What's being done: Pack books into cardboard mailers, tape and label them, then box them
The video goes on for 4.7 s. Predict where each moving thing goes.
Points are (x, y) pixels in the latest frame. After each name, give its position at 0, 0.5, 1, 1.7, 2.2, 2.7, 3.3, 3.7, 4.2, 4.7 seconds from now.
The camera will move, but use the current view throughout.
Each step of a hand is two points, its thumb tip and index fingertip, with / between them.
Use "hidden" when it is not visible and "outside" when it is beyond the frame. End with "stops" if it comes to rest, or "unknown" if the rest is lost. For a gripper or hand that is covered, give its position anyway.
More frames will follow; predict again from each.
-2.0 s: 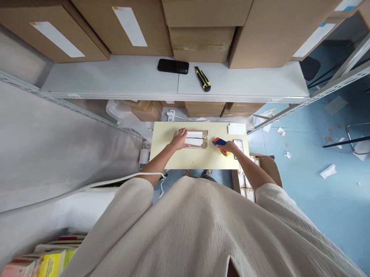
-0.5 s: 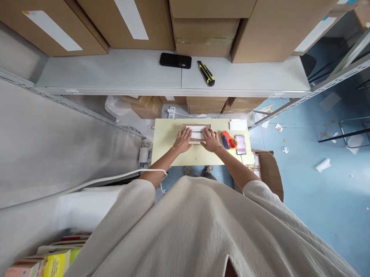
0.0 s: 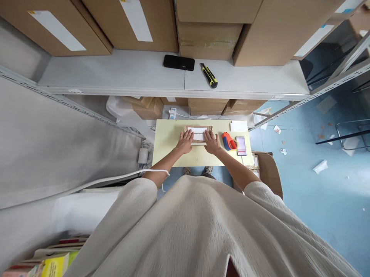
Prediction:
orange and blue tape dispenser: (229, 142) (229, 142) (229, 142) (229, 142) (227, 140) (227, 140) (219, 129) (205, 129) (207, 131) (209, 133)
left hand: (192, 147)/(194, 133) (186, 143)/(186, 132) (185, 140)/(185, 130) (192, 144)/(193, 133) (199, 142)/(201, 133) (198, 142)/(199, 133) (197, 138)/(200, 130) (188, 132)/(190, 129) (192, 126)/(192, 125) (202, 125)/(199, 124)
right hand: (203, 146)/(203, 132) (210, 143)/(213, 131) (210, 139)/(214, 128) (206, 141)/(208, 131) (225, 145)/(227, 141) (226, 147)/(226, 145) (224, 133)/(222, 134) (209, 131)/(210, 132) (206, 140)/(211, 135) (209, 142)/(213, 135)

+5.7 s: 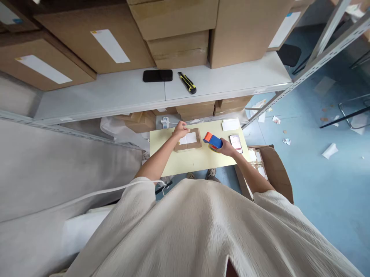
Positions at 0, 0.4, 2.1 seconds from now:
orange and blue tape dispenser: (213, 141) (214, 151) (211, 153)
left hand: (190, 131)/(186, 125) (201, 133)/(203, 128) (199, 149)/(199, 144)
right hand: (212, 149)/(218, 144) (213, 159)/(216, 156) (210, 160)/(212, 157)

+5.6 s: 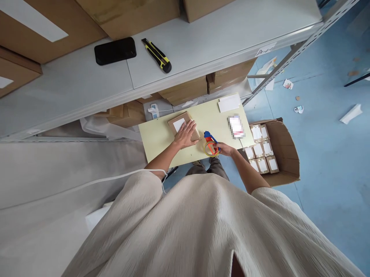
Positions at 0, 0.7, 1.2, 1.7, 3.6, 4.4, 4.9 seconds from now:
orange and blue tape dispenser: (210, 144) (217, 146) (208, 145) (210, 142) hidden (220, 153) (208, 149)
left hand: (197, 141)/(197, 124) (194, 127)/(183, 113) (194, 128)/(186, 114) (195, 141)/(197, 122) (192, 134)/(194, 121) (196, 128)/(191, 115) (187, 122)/(178, 115)
right hand: (212, 147)/(212, 146) (219, 150)/(217, 148) (209, 150)/(209, 147) (211, 146)/(210, 144) unknown

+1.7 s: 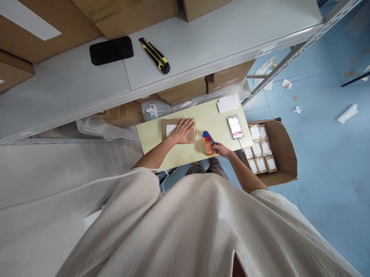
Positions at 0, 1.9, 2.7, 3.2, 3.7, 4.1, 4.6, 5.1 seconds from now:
orange and blue tape dispenser: (209, 143) hidden (219, 154) (207, 149) (207, 155) (209, 146) (206, 145) (210, 141)
left hand: (194, 142)/(196, 123) (191, 135)/(193, 121) (195, 129)/(190, 115) (186, 123)/(177, 115) (195, 143)/(201, 131) (197, 130)/(198, 120) stops

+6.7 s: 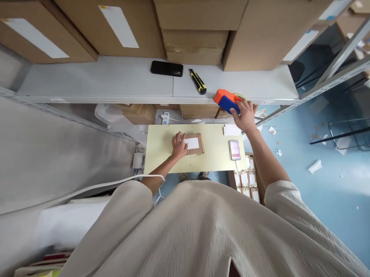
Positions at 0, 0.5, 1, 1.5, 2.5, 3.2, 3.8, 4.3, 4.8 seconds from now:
orange and blue tape dispenser: (228, 102) (227, 86) stops
left hand: (186, 144)/(186, 134) (176, 146)/(174, 138) (175, 144)/(172, 137) (177, 140)/(173, 135) (173, 152)/(181, 149) (200, 144)/(204, 141) (220, 143)/(223, 142) stops
right hand: (230, 110)/(232, 103) (229, 89)/(230, 80) (203, 131)/(203, 127) (198, 136)/(200, 136) (194, 143)/(199, 148) (224, 140)/(223, 140) (231, 134)/(234, 131) (227, 130)/(233, 127) (229, 131)/(233, 126)

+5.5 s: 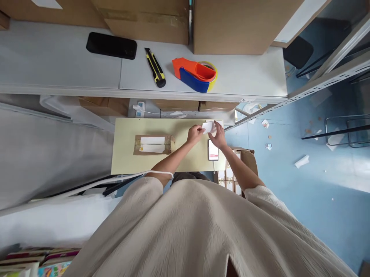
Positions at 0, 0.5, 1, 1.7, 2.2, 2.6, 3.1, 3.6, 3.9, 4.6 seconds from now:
white adhesive label sheet: (209, 127) (215, 131) (225, 136) (232, 137) (214, 135) (176, 138) (135, 159) (123, 162) (122, 163) (113, 152)
left hand: (204, 130)/(204, 131) (217, 138)/(219, 139) (215, 129)/(219, 129) (212, 125)/(215, 123) (207, 135)/(206, 132) (178, 138)/(174, 134) (138, 150)/(135, 145) (127, 153)/(123, 148) (125, 153)/(119, 150) (112, 150)/(103, 149)
right hand: (209, 130)/(214, 121) (220, 131)/(222, 128) (228, 133)/(224, 133) (236, 133)/(234, 132) (216, 129)/(216, 128) (175, 141)/(177, 135) (132, 154)/(137, 146) (116, 159)/(124, 151) (117, 156)/(126, 148) (114, 146)/(125, 147)

